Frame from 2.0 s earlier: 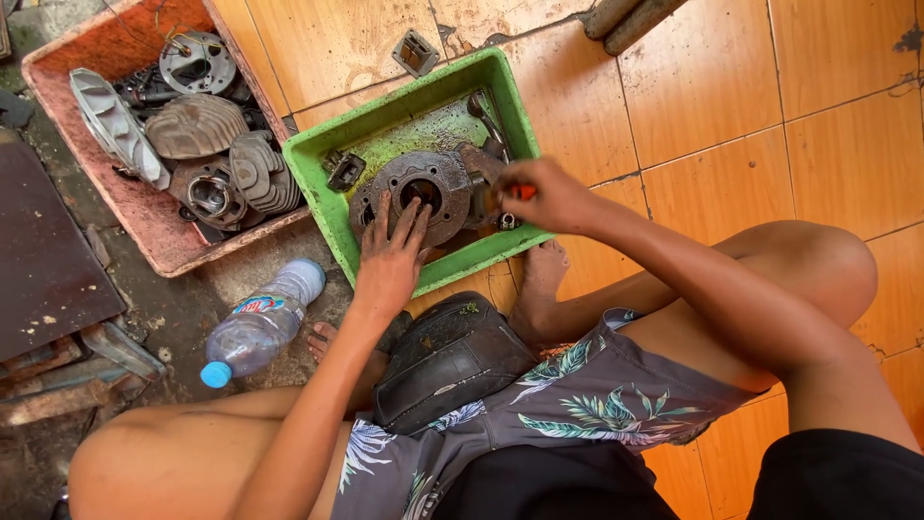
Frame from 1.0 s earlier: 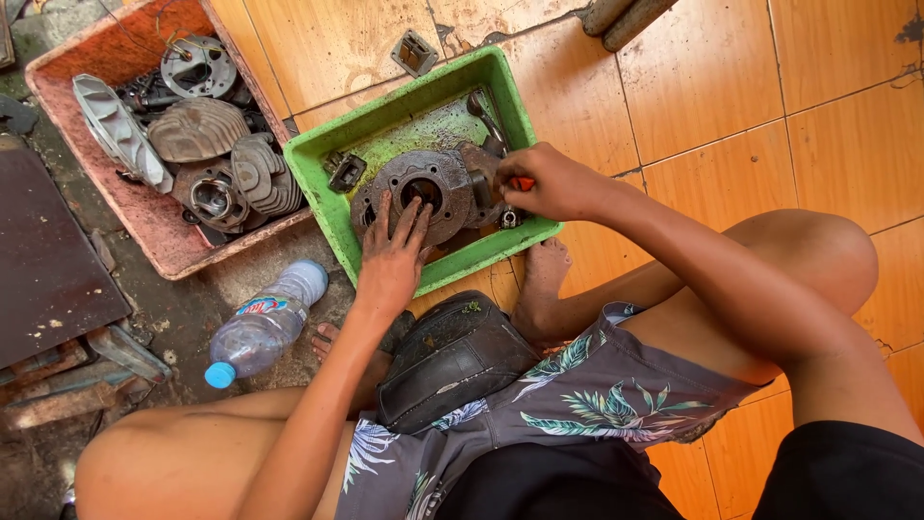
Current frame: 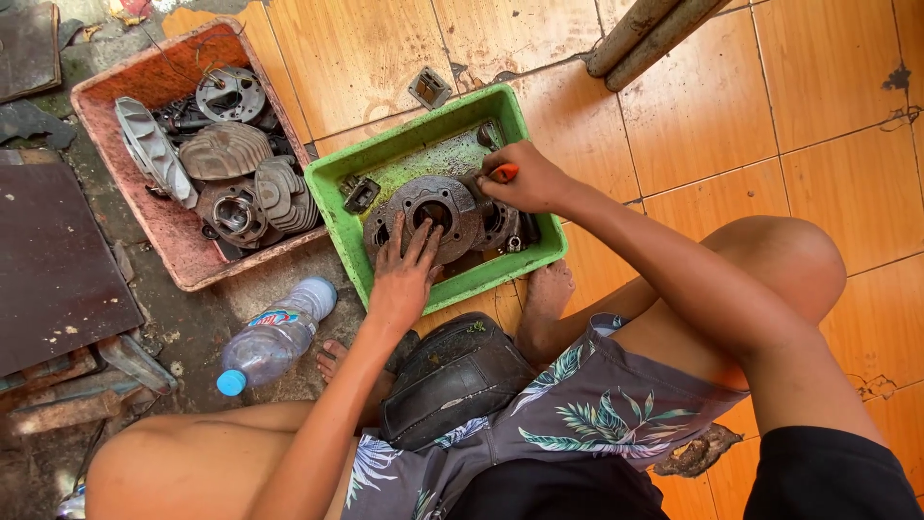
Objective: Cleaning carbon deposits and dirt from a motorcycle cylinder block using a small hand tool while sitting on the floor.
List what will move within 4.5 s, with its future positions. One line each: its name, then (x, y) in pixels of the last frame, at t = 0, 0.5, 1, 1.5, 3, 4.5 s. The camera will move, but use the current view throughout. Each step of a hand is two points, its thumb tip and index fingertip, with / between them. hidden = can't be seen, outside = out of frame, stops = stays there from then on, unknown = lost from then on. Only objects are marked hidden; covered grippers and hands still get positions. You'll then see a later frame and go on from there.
small brush with orange handle: (494, 176) (487, 166) (495, 168) (490, 165) (499, 171) (480, 262)
right hand: (485, 185)/(481, 183) (484, 175)/(483, 172) (485, 176)/(489, 180) (475, 169)/(486, 180) (491, 180)/(498, 193) (476, 280)/(479, 279)

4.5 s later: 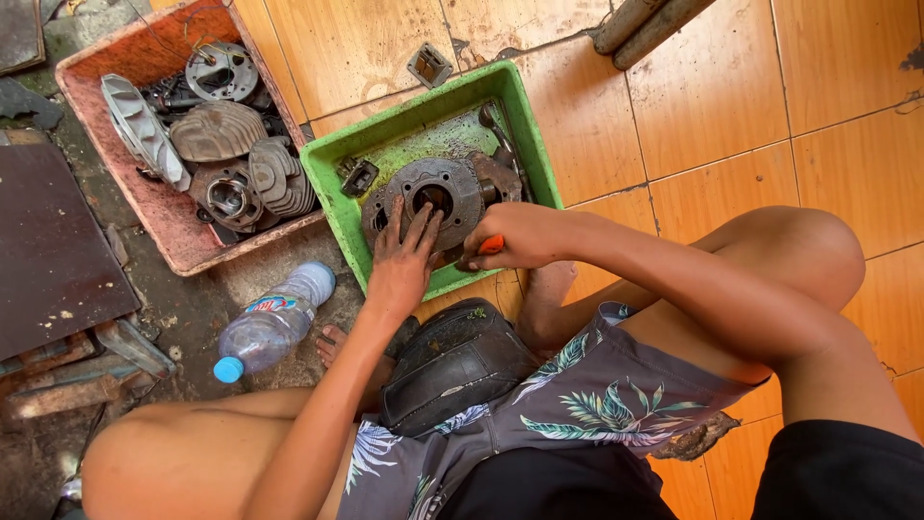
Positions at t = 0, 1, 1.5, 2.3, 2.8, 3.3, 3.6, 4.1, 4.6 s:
small brush with orange handle: (481, 248) (479, 248) (496, 187) (477, 239) (465, 178) (441, 223) (434, 225) (448, 213) (437, 203)
grey metal cylinder block: (436, 204) (439, 203) (440, 202) (442, 203) (448, 205) (447, 199) (450, 198) (453, 204) (457, 203)
left hand: (438, 249)/(441, 212) (442, 251)/(446, 211) (445, 248)/(446, 209) (446, 251)/(401, 200) (458, 253)/(398, 198) (451, 250)/(400, 199) (453, 255)/(403, 199) (452, 250)/(406, 195) (445, 255)/(410, 202)
right hand: (476, 267)/(479, 265) (478, 262)/(474, 262) (505, 188)/(488, 178) (470, 261)/(469, 259) (459, 189)/(454, 184) (428, 247)/(429, 242) (425, 251)/(426, 253) (435, 223)/(439, 213) (423, 208)/(426, 203)

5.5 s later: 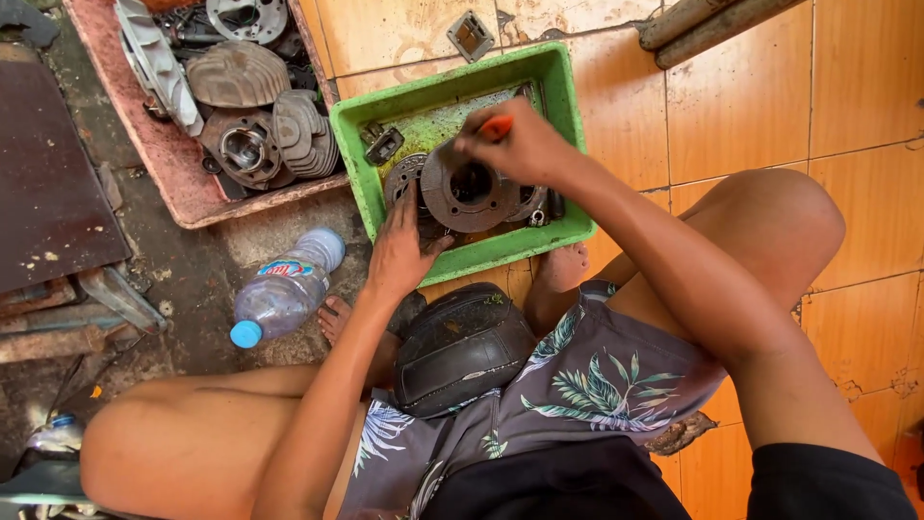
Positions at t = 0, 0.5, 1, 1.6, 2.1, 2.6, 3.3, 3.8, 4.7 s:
small brush with orange handle: (479, 139) (483, 144) (480, 129) (456, 140) (460, 127) (447, 151) (458, 128) (442, 156) (437, 167)
left hand: (452, 235)/(413, 181) (451, 254)/(460, 206) (452, 257)/(467, 205) (453, 257)/(467, 204) (448, 255)/(465, 202) (451, 260)/(472, 206) (453, 249)/(469, 201) (456, 247)/(468, 201) (448, 250)/(473, 206)
right hand: (465, 154)/(463, 150) (465, 160)/(466, 164) (459, 142)/(460, 139) (437, 156)/(440, 156) (460, 132)/(462, 126) (435, 159)/(426, 159) (445, 127)/(451, 127) (426, 169)/(430, 170) (424, 180)/(419, 178)

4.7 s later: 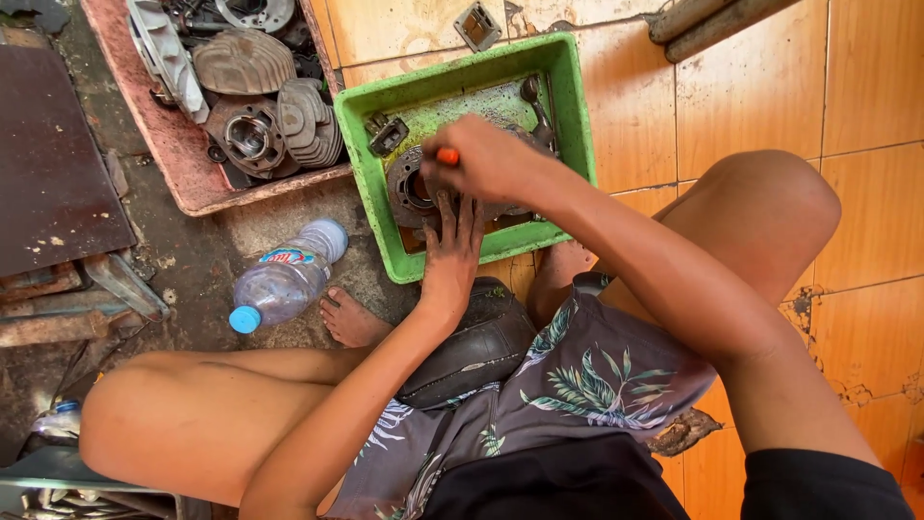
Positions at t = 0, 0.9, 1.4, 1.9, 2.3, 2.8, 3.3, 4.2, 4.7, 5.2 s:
small brush with orange handle: (445, 160) (455, 158) (458, 144) (481, 136) (493, 150) (460, 179) (493, 134) (511, 154) (501, 158) (496, 155)
left hand: (454, 246)/(480, 202) (452, 243)/(482, 199) (457, 242)/(474, 199) (461, 246)/(475, 203) (470, 255)/(481, 208) (477, 259)/(485, 216) (471, 262)/(478, 215) (471, 253)/(484, 212) (460, 242)/(462, 206) (455, 239)/(461, 203)
right hand: (431, 173)/(427, 172) (445, 173)/(439, 175) (444, 149)/(459, 147) (457, 149)/(457, 150) (474, 159)/(467, 154) (443, 198)/(443, 197) (475, 135)/(481, 131) (498, 163)/(494, 167) (488, 166)/(486, 162) (492, 170)/(484, 152)

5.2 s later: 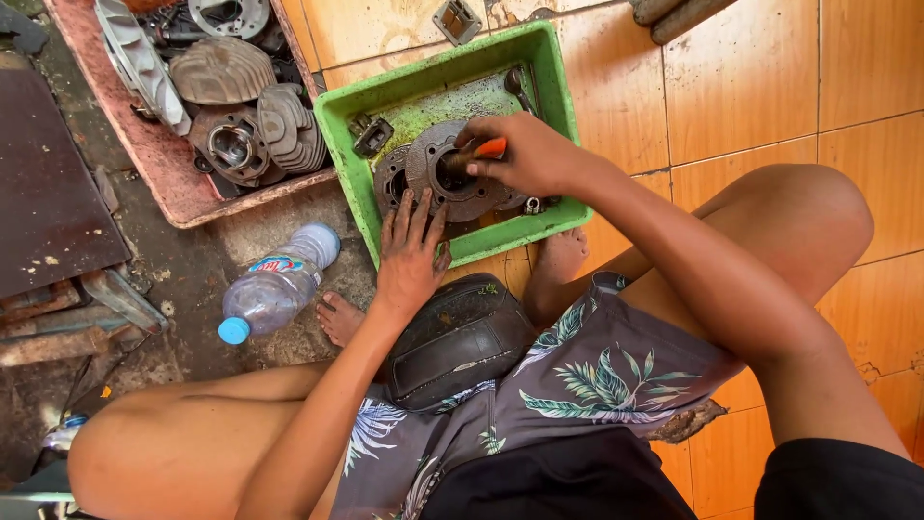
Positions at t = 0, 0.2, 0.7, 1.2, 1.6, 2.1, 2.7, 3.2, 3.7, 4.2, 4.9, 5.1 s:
small brush with orange handle: (476, 153) (466, 173) (452, 150) (437, 147) (429, 149) (458, 212) (472, 203) (464, 206) (474, 166) (424, 155) (410, 158) (400, 160)
right hand: (473, 168)/(464, 150) (456, 196)/(456, 181) (441, 170)/(456, 166) (436, 154)/(434, 126) (435, 158)/(428, 120) (471, 217)/(451, 202) (475, 204)/(466, 200) (467, 216)/(457, 210) (460, 174)/(469, 153) (424, 167)/(434, 156) (405, 168)/(420, 162) (407, 176)/(414, 162)

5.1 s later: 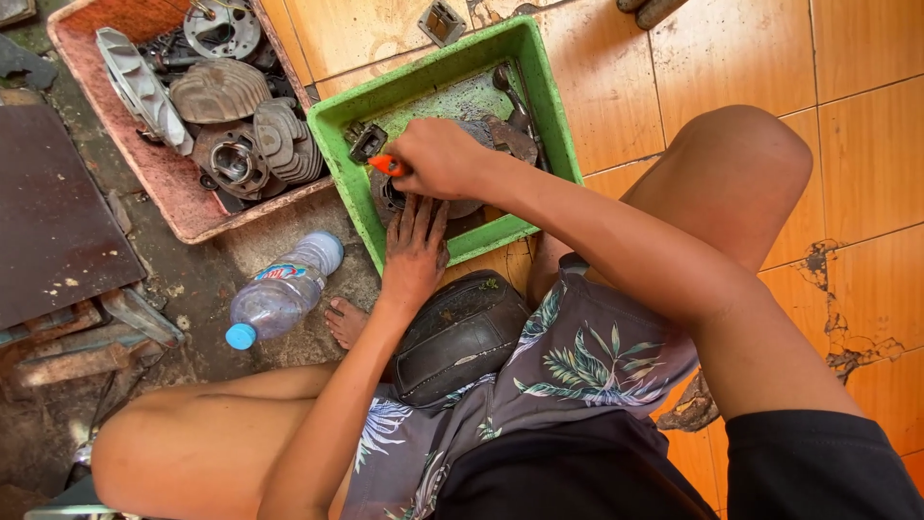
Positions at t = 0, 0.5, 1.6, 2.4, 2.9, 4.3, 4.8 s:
small brush with orange handle: (390, 166) (411, 153) (479, 144) (478, 165) (472, 156) (460, 166) (458, 174)
grey metal cylinder block: (458, 173) (457, 173) (451, 160) (444, 168) stops
left hand: (442, 241)/(448, 202) (440, 239)/(446, 202) (447, 231)/(451, 186) (462, 224)/(440, 205) (457, 217)/(440, 205) stops
right hand: (397, 181)/(404, 167) (403, 167)/(421, 167) (452, 124)/(470, 157) (469, 167)/(466, 161) (468, 162)/(461, 153) (440, 180)/(442, 173) (436, 187)/(439, 173)

